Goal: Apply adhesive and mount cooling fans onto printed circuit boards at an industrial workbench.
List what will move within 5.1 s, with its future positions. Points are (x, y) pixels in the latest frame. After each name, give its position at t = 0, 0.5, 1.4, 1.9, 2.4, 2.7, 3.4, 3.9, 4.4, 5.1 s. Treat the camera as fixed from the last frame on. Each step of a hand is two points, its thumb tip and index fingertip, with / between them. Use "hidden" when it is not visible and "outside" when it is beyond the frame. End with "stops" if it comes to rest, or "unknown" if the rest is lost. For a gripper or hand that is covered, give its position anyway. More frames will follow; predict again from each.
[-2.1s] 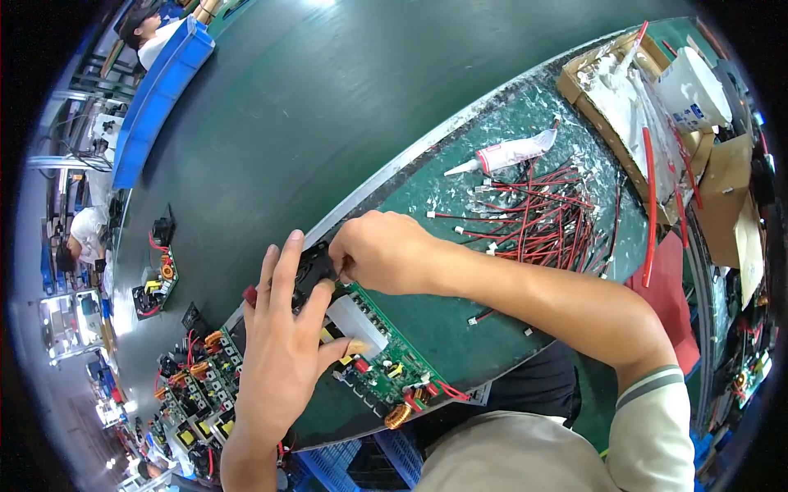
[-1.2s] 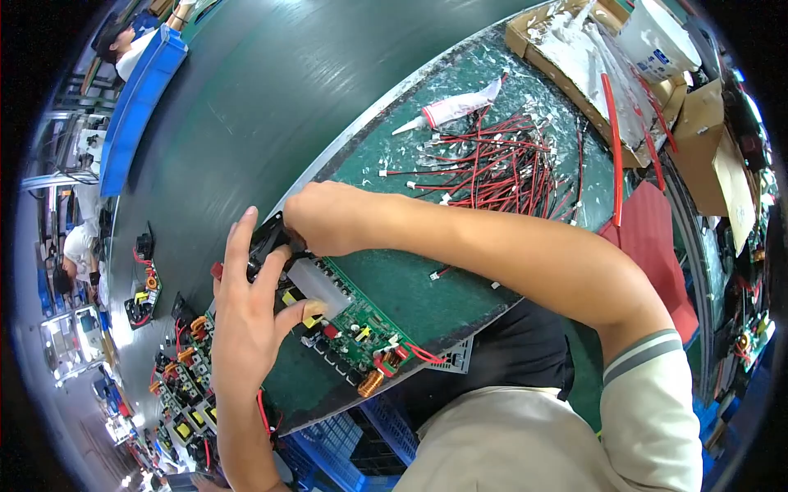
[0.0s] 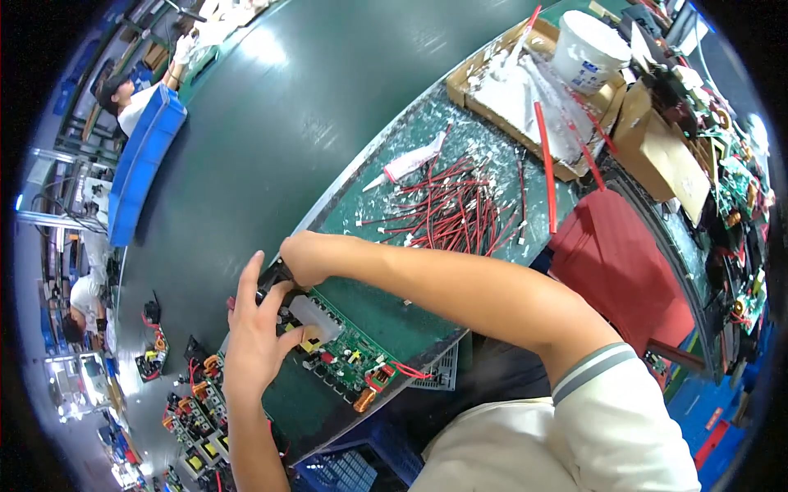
green circuit board with fan: (330, 344) (335, 341) (335, 341) (332, 348) (331, 347) (332, 349) (332, 348) (330, 347) (331, 318) (312, 334)
white glue tube: (409, 162) (390, 152) (362, 210) (343, 276) (339, 280) (340, 280) (338, 280) (384, 184) (396, 154) (396, 154)
black socket panel: (438, 369) (438, 369) (438, 369) (438, 369) (438, 369) (438, 369) (438, 369) (438, 369) (437, 368) (374, 228)
left hand: (302, 333)/(287, 285) (299, 270)/(237, 228) (294, 287)/(252, 250) (324, 324)/(286, 298) (322, 325)/(286, 300) (324, 324)/(287, 300) (324, 324)/(283, 300) (271, 314)/(266, 296) (245, 322)/(252, 298) (253, 403)/(241, 387)
right hand: (302, 285)/(299, 272) (416, 148)/(410, 145) (391, 186)/(357, 193) (348, 263)/(340, 263) (341, 268)/(335, 269) (342, 267)/(334, 268) (341, 267)/(334, 268) (386, 170)/(389, 156) (420, 346)/(429, 330) (373, 180)/(367, 175)

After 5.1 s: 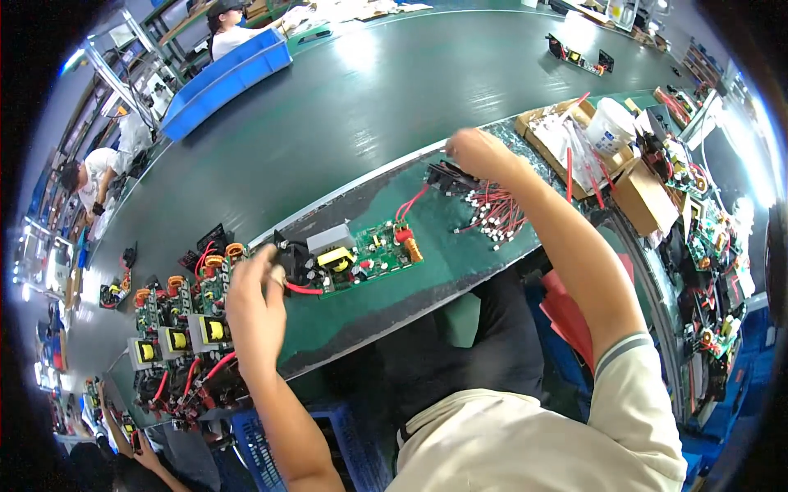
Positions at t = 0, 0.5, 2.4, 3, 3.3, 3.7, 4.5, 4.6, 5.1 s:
red and black connector wire: hidden hidden (380, 200) (348, 227) (347, 228) (345, 229) (355, 220) (364, 213) (377, 220)
left hand: (279, 278)/(274, 258) (451, 422)/(464, 406) (335, 259)/(316, 219) (371, 320)/(365, 269) (372, 315)/(359, 263) (373, 313)/(355, 264) (341, 221)/(335, 201) (352, 218)/(349, 197) (371, 225)/(374, 216)
right hand: (455, 152)/(450, 150) (495, 175)/(491, 172) (373, 213)/(369, 211) (360, 243)/(358, 238) (358, 244)/(356, 239) (358, 244)/(356, 239) (357, 228)/(361, 222) (365, 225)/(369, 220) (383, 214)/(388, 219)

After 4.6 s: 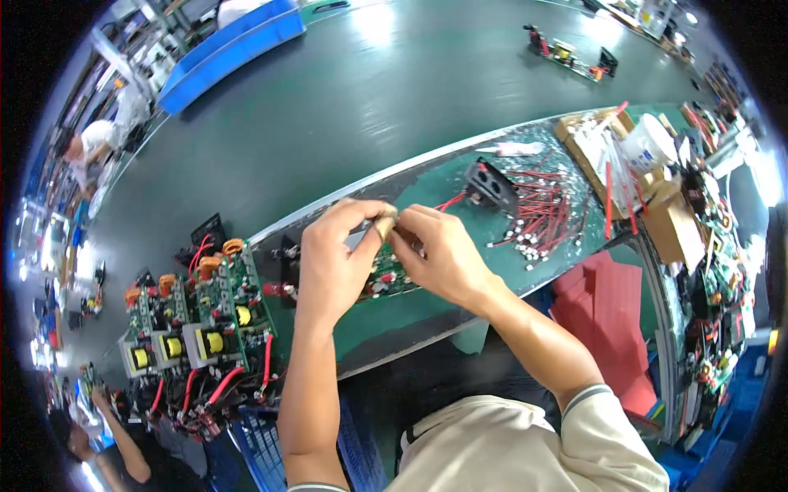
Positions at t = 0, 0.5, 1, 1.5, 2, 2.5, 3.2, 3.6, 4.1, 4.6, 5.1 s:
black socket panel: (491, 186) (491, 186) (482, 183) (479, 173) (488, 188) (488, 169) (469, 206) (471, 209) (464, 213) (481, 218) (481, 218)
red and black connector wire: (395, 221) (410, 230) (395, 206) (402, 209) (408, 196) (443, 226) (441, 241) (442, 240) (441, 242) (437, 247) (434, 253)
left hand: (382, 227)/(379, 200) (402, 235)/(406, 224) (397, 209)/(399, 201) (402, 210)/(408, 200) (404, 201)/(413, 194) (437, 233)/(441, 222) (437, 246)/(442, 232) (433, 246)/(440, 235) (432, 244)/(435, 235) (406, 249)/(421, 218) (422, 260)/(429, 247)
right hand: (395, 236)/(400, 229) (418, 225)/(422, 229) (492, 223)/(491, 171) (502, 198)/(497, 174) (450, 163)/(498, 161) (492, 190)/(502, 177) (458, 241)/(462, 225) (459, 246)/(464, 218) (453, 245)/(462, 214) (455, 249)/(463, 241) (448, 266)/(450, 275)

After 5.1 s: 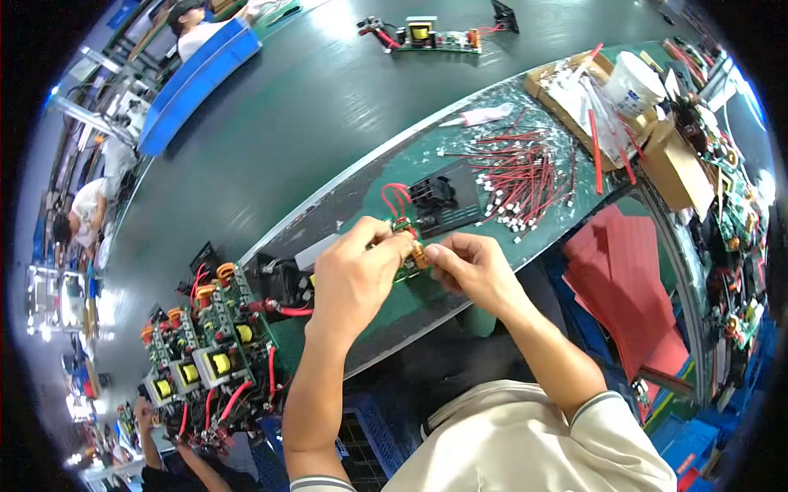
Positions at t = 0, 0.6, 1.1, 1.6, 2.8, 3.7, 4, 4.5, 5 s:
green circuit board with fan: (323, 268) (323, 268) (323, 268) (323, 268) (323, 268) (323, 268) (358, 270) (353, 265) (355, 261)
black socket panel: (443, 199) (458, 207) (452, 208) (452, 208) (431, 192) (424, 171) (430, 179) stops
red and black connector wire: (414, 242) (414, 227) (415, 249) (417, 229) (412, 221) (380, 218) stops
left hand: (401, 252)/(406, 237) (403, 235)/(412, 221) (400, 264)/(409, 249) (403, 235)/(411, 221) (403, 231)/(408, 218) (379, 237)/(368, 205) (388, 296)/(359, 239) (393, 286)/(354, 236) (395, 290)/(343, 228)
right hand: (433, 253)/(438, 262) (447, 224)/(480, 202) (419, 254)/(415, 262) (454, 252)/(459, 249) (437, 234)/(438, 198) (438, 205)/(448, 176) (422, 281)/(420, 220) (451, 268)/(468, 210) (418, 282)/(400, 227)

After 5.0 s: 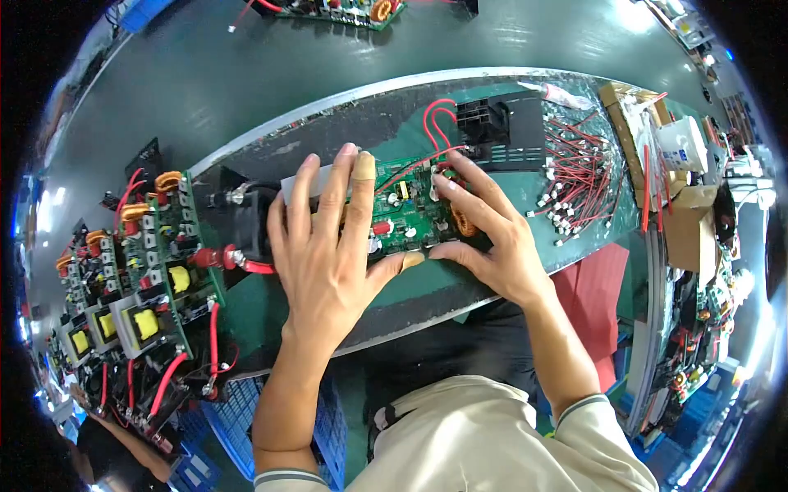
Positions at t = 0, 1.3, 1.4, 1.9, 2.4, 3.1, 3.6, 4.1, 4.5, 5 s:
green circuit board with fan: (382, 212) (352, 200) (350, 199) (350, 201) (355, 204) (364, 200) (368, 215) stops
red applicator stick: (646, 187) (634, 187) (642, 171) (678, 178) (678, 180) (659, 278) (595, 272) (577, 313) (545, 323) (600, 330)
left hand: (401, 256)/(365, 154) (321, 253)/(300, 226) (321, 254)/(302, 224) (320, 253)/(305, 223) (322, 252)/(309, 222) (395, 257)/(338, 185) (403, 257)/(347, 185) stops
right hand: (435, 254)/(438, 178) (641, 188)/(636, 163) (646, 175)/(647, 155) (662, 163)/(662, 156) (657, 162)/(656, 151) (594, 257)/(593, 234) (508, 255)/(504, 243) (490, 254)/(479, 247) (462, 265)/(447, 257) (518, 249)/(510, 234)

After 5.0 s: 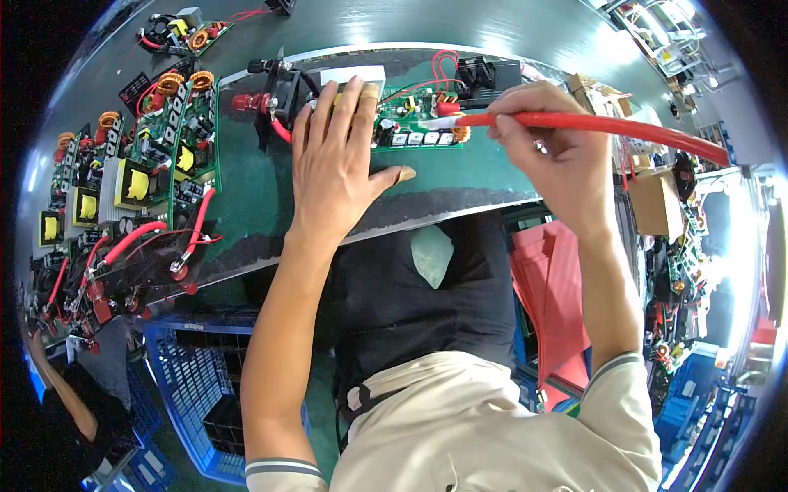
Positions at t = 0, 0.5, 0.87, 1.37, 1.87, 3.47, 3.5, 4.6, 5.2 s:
green circuit board with fan: (378, 113) (378, 109) (378, 106) (337, 103) outside outside outside outside outside
black socket panel: (489, 77) (489, 77) (489, 77) (489, 77) outside outside stops
red applicator stick: (579, 122) (547, 160) (599, 180) (617, 225) (582, 172) (614, 144) stops
green circuit board with fan: (182, 33) (182, 33) (182, 33) (182, 33) (182, 33) outside outside (399, 130) (396, 139)
right hand: (507, 119)/(500, 104) (468, 148)/(460, 136) (555, 139)/(561, 125) (613, 211)/(616, 200) (598, 160)/(602, 142) (517, 178)/(513, 160) (524, 178)/(520, 160) (339, 391)/(302, 408) (434, 62)/(428, 58)

